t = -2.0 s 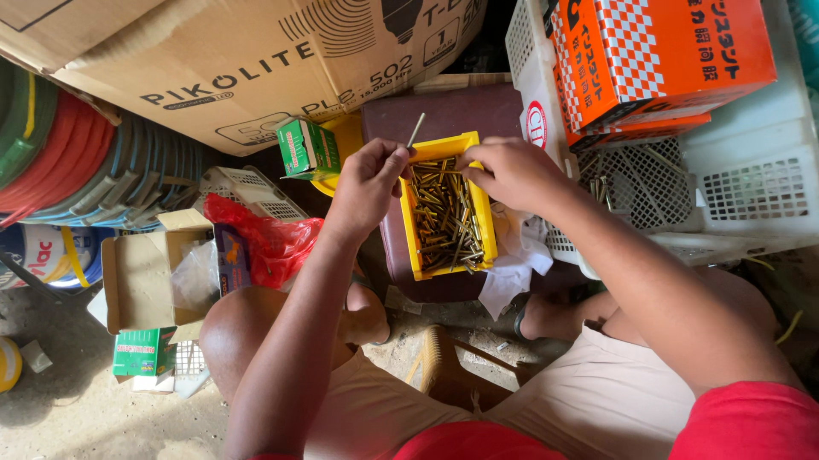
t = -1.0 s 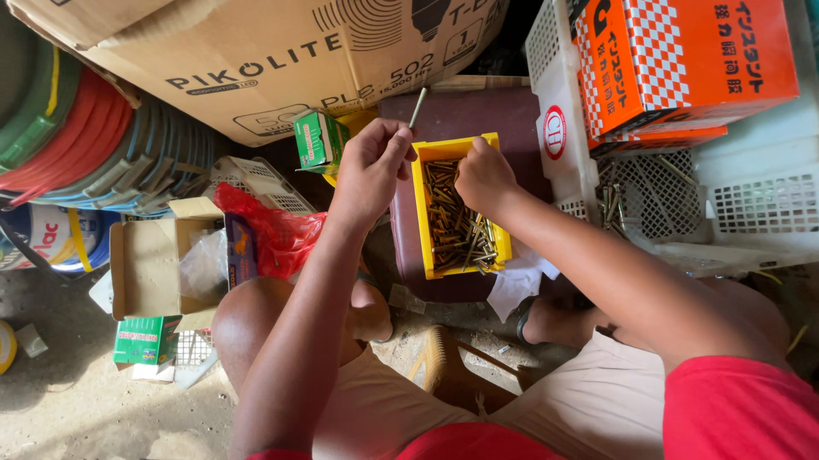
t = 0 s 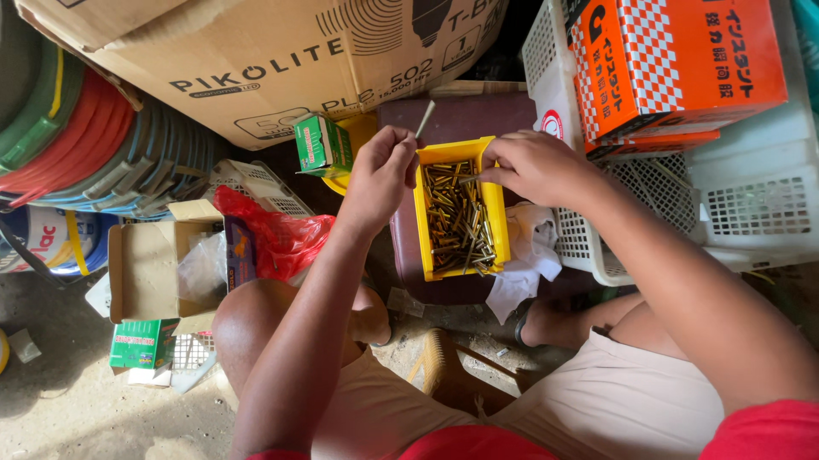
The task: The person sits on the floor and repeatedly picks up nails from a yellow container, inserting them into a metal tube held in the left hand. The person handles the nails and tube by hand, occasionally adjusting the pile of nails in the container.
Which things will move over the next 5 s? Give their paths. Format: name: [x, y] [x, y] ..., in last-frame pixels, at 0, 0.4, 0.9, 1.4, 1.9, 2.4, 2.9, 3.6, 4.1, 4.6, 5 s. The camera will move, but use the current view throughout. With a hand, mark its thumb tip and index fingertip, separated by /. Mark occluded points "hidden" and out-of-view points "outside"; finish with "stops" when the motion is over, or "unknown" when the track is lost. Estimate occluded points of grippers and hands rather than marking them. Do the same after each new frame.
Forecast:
threaded metal bolt: [424, 121] [449, 148] [456, 149] [458, 142] [477, 169] [479, 173] [486, 177] [487, 185] [491, 190] [474, 161] [469, 157]
brass-colored metal tube: [472, 176] [487, 175] [485, 182] [499, 171] [506, 162] [506, 165] [510, 172] [502, 183] [506, 186] hidden hidden
left hand: [410, 142]/[424, 147] [466, 169]/[466, 179] [477, 165]/[474, 177] [441, 154]/[472, 169] [459, 171]/[482, 185] [461, 176]/[479, 194] [461, 185]/[478, 203] [468, 189]/[484, 204] [484, 193]/[494, 200] [460, 163]/[468, 179] [455, 164]/[462, 176]
right hand: [484, 176]/[490, 168] [490, 178]/[496, 167] [491, 184]/[489, 202] [502, 177]/[493, 169] [519, 168]/[513, 161] [521, 170]/[517, 160] [524, 173]/[522, 164] [514, 180]/[512, 178] [479, 199]/[478, 187] [494, 194]/[490, 189] [487, 232]/[489, 225]

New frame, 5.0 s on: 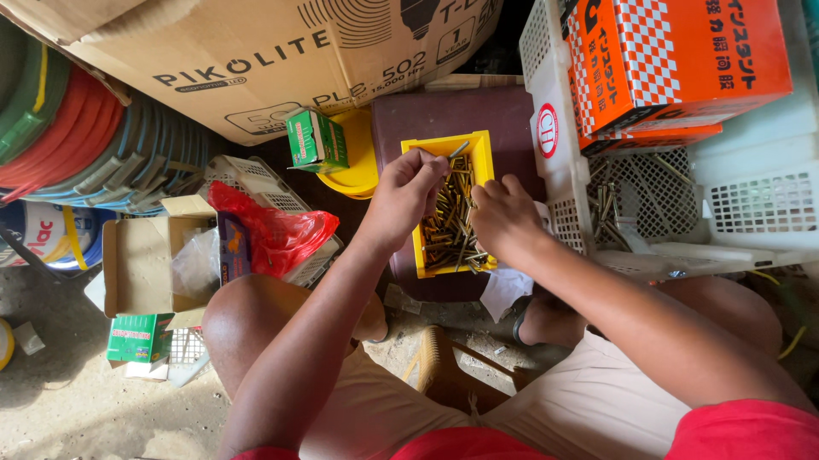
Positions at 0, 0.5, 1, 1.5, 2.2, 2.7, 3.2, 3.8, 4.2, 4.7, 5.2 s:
threaded metal bolt: [457, 152] [457, 153] [457, 156] [467, 165] [450, 187] [467, 166] [428, 135] [412, 122] [406, 118] stops
brass-colored metal tube: hidden hidden [477, 189] [488, 155] [456, 185] [468, 165] [427, 137] [412, 122] [406, 118] stops
left hand: [442, 160]/[450, 172] [443, 163]/[451, 174] [440, 165]/[450, 173] [447, 175]/[457, 184] [448, 168]/[464, 176] [454, 172]/[463, 178] [414, 146]/[424, 149] [399, 134]/[410, 133] [393, 132]/[404, 133] [396, 133]/[407, 134] [390, 136]/[401, 137]
right hand: [481, 229]/[483, 222] [477, 222]/[482, 222] [483, 183]/[488, 169] [501, 143]/[507, 148] [476, 164]/[482, 165] [509, 152]/[496, 149] [487, 164]/[482, 164] [465, 179]/[465, 180] [440, 177]/[441, 184] [450, 180]/[458, 193] [467, 164]/[471, 179]

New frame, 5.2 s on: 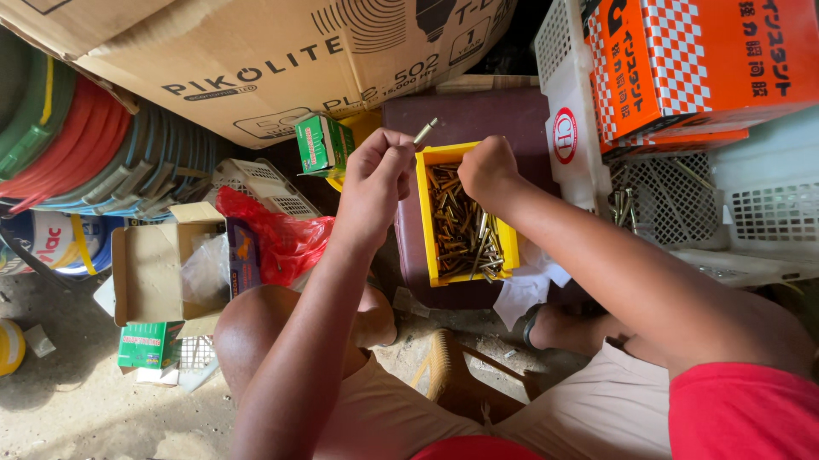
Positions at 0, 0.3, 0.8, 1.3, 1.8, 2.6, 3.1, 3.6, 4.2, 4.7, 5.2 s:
threaded metal bolt: [424, 133] [427, 133] [427, 134] [426, 133] [426, 135] [427, 136] [427, 136] [468, 162] [462, 184] [414, 193] [410, 194]
brass-colored metal tube: [422, 134] [426, 133] [426, 134] [426, 133] [426, 135] [427, 136] [426, 136] [467, 162] [462, 184] [413, 194] [409, 194]
left hand: [408, 151]/[419, 151] [410, 151]/[421, 152] [410, 151]/[421, 151] [411, 150]/[422, 151] [411, 152]/[422, 153] [411, 152]/[422, 153] [411, 152]/[422, 155] [461, 167]/[466, 171] [488, 195]/[485, 194] [424, 203]/[420, 206] [419, 205]/[415, 209]
right hand: [481, 170]/[485, 185] [461, 188]/[466, 201] [479, 178]/[488, 195] [457, 166]/[461, 181] [446, 180]/[464, 198] [450, 182]/[464, 198] [448, 184]/[459, 183] [508, 184]/[499, 186] [493, 194]/[489, 191] [503, 190]/[501, 187] [500, 197]/[498, 198]

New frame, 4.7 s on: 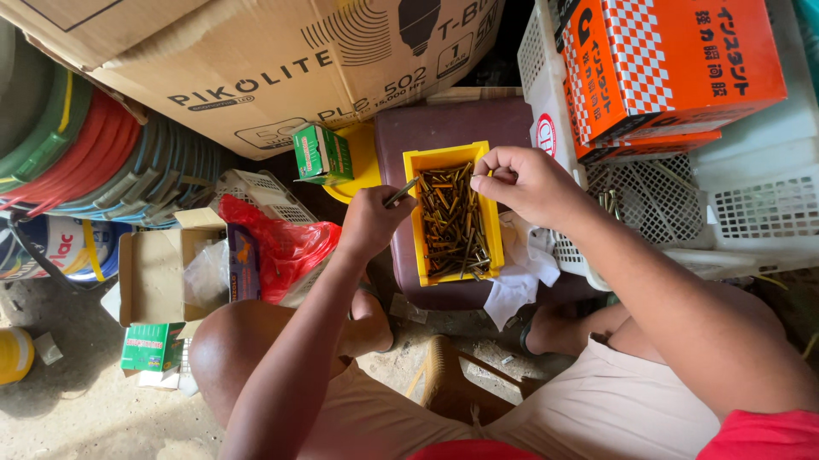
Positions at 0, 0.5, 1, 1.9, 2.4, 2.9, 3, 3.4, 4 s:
threaded metal bolt: [401, 193] [399, 196] [397, 195] [393, 193] [398, 194] [388, 184] [400, 177] [412, 163] [382, 143]
brass-colored metal tube: [399, 194] [398, 196] [396, 196] [393, 193] [398, 194] [388, 184] [400, 177] [412, 163] [382, 143]
small metal washer: [488, 175] [484, 179] [473, 194] [471, 197] hidden hidden hidden hidden hidden
left hand: [410, 202]/[407, 205] [407, 206]/[404, 210] [409, 204]/[405, 211] [403, 202]/[398, 214] [408, 203]/[404, 211] [398, 188]/[395, 204] [421, 180]/[419, 196] [434, 162]/[438, 172] [398, 146]/[403, 160]
right hand: [479, 185]/[477, 183] [476, 191]/[475, 192] [463, 206]/[465, 205] [460, 209]/[463, 209] [457, 210]/[460, 210] [463, 200]/[462, 204] [458, 190]/[457, 190] [447, 160]/[434, 161] [435, 185]/[441, 200]

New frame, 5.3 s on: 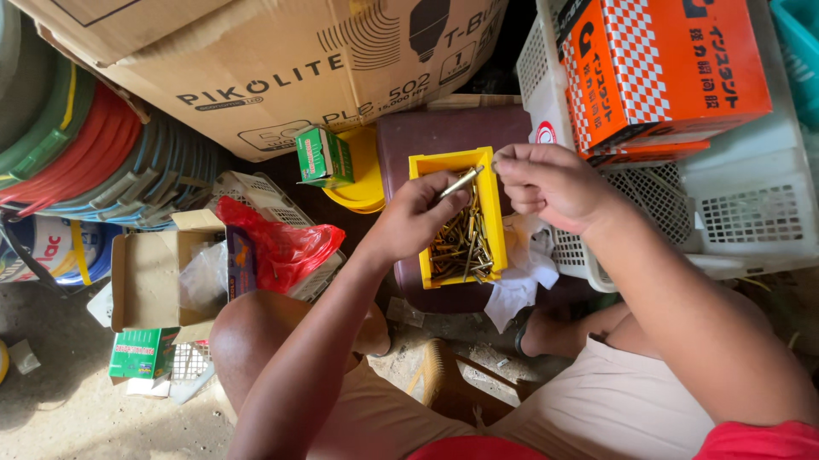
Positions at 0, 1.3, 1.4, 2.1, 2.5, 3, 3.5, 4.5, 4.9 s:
threaded metal bolt: [459, 183] [471, 195] [470, 196] [474, 199] [477, 203] [477, 207] [481, 214] [480, 208] [478, 207]
brass-colored metal tube: [459, 183] [471, 195] [470, 196] [473, 199] [476, 203] [477, 207] [481, 214] [480, 208] [478, 207]
small metal nut: [496, 162] hidden hidden [499, 190] [496, 198] [495, 203] [498, 210] [500, 204] [498, 201]
left hand: [464, 194]/[468, 207] [470, 208]/[467, 224] [470, 206]/[468, 222] [466, 212]/[465, 229] [466, 214]/[464, 234] [466, 215]/[464, 234] [467, 222]/[469, 229] [468, 216]/[461, 230] [470, 218]/[462, 227]
right hand: [501, 166]/[494, 174] [526, 182]/[500, 172] [523, 179]/[498, 169] [502, 193]/[497, 174] [501, 199]/[496, 193] [496, 200]/[498, 194] [494, 184]/[513, 234] [504, 177]/[506, 209] [502, 208]/[503, 192]

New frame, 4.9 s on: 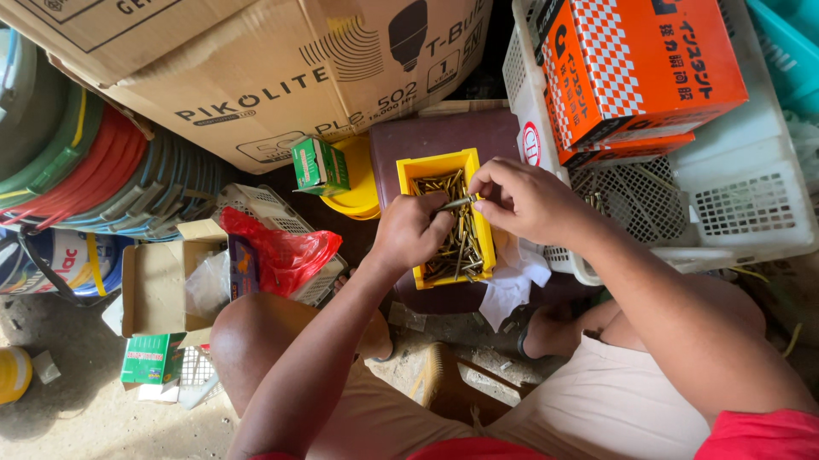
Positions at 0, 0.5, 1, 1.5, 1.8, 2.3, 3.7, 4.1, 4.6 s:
left hand: [448, 214]/[442, 224] [445, 216]/[442, 224] [443, 214]/[437, 223] [440, 217]/[440, 223] [438, 222]/[434, 219] [440, 219]/[439, 219] [410, 176]/[401, 188] [388, 190]/[379, 202] [392, 186]/[399, 188]
right hand: [479, 204]/[479, 188] [477, 176]/[482, 197] [471, 191]/[472, 202] [469, 206]/[471, 194] [469, 200]/[474, 219] [463, 208]/[465, 196] [589, 185]/[599, 154] [541, 181]/[542, 163] [464, 211]/[462, 209]

